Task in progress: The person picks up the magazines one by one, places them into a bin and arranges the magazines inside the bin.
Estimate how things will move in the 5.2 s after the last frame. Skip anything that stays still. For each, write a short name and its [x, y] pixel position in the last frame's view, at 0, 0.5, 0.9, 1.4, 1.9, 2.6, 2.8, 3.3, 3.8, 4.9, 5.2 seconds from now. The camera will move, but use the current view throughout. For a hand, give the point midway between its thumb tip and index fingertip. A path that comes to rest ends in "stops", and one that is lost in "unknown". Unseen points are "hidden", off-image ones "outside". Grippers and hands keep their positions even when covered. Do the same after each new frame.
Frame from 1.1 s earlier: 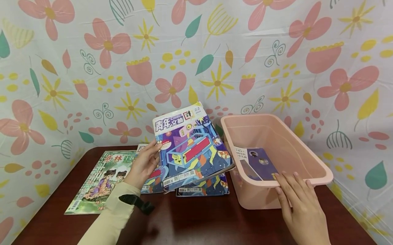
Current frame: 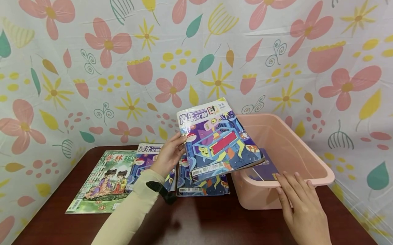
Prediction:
purple illustrated magazine: [216, 137] [229, 135] [238, 132] [250, 131] [260, 132] [269, 134] [271, 135] [271, 140] [274, 140] [257, 167] [257, 167]
left hand: [190, 133] [201, 131] [210, 127] [222, 123] [231, 124] [240, 123] [242, 124] [246, 126] [248, 126] [240, 123] [233, 124]

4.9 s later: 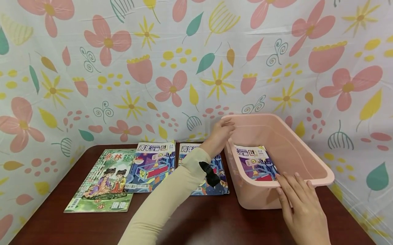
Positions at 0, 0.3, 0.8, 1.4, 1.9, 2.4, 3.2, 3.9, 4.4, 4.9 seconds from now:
purple illustrated magazine: [212, 170] [212, 170] [212, 170] [212, 170] [212, 170] [212, 170] [212, 170] [205, 165] stops
left hand: [240, 122] [233, 123] [218, 130] [196, 145] [182, 155] [182, 159] [183, 160] [188, 161] [192, 163] [192, 165]

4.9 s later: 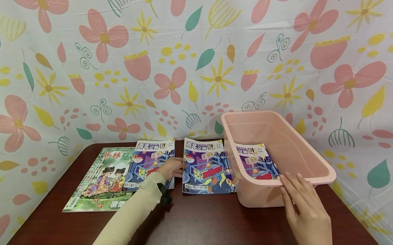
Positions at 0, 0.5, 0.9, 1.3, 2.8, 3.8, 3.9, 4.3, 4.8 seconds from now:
purple illustrated magazine: [206, 165] [207, 165] [204, 163] [201, 162] [194, 155] [195, 143] [196, 143] [200, 139] [206, 136]
left hand: [192, 163] [191, 161] [189, 160] [185, 160] [175, 157] [174, 148] [175, 147] [178, 143] [183, 140]

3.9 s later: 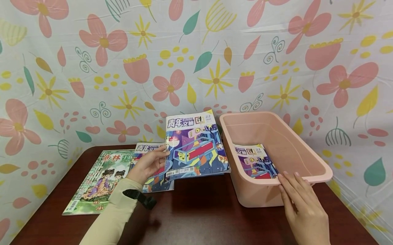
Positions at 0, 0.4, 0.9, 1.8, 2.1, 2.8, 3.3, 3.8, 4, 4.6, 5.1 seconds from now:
purple illustrated magazine: [195, 144] [199, 140] [205, 137] [219, 133] [225, 132] [238, 131] [249, 131] [259, 134] [262, 133] [269, 136] [270, 137]
left hand: [174, 148] [178, 144] [182, 141] [198, 137] [203, 136] [216, 133] [225, 134] [235, 134] [238, 134] [246, 135] [250, 132]

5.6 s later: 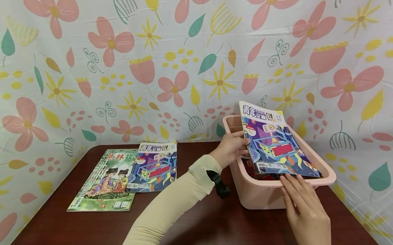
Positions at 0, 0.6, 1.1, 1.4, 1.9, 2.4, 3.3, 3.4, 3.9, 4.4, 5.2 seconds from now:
purple illustrated magazine: [275, 142] [274, 152] [260, 165] stops
left hand: [257, 135] [257, 135] [253, 132] [248, 132] [233, 130] [217, 132] [183, 137] [180, 137] [164, 140] [152, 144] [135, 155]

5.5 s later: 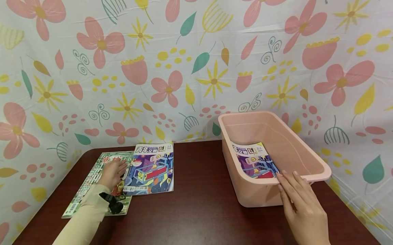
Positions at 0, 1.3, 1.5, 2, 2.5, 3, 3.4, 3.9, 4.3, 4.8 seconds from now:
purple illustrated magazine: [150, 168] [149, 169] [148, 168] [152, 168] [156, 169] [157, 167] [158, 166] [160, 165] [162, 164] [167, 162]
left hand: [127, 160] [134, 164] [136, 165] [140, 167] [142, 166] [142, 166] [143, 165] [146, 163] [148, 162] [152, 159]

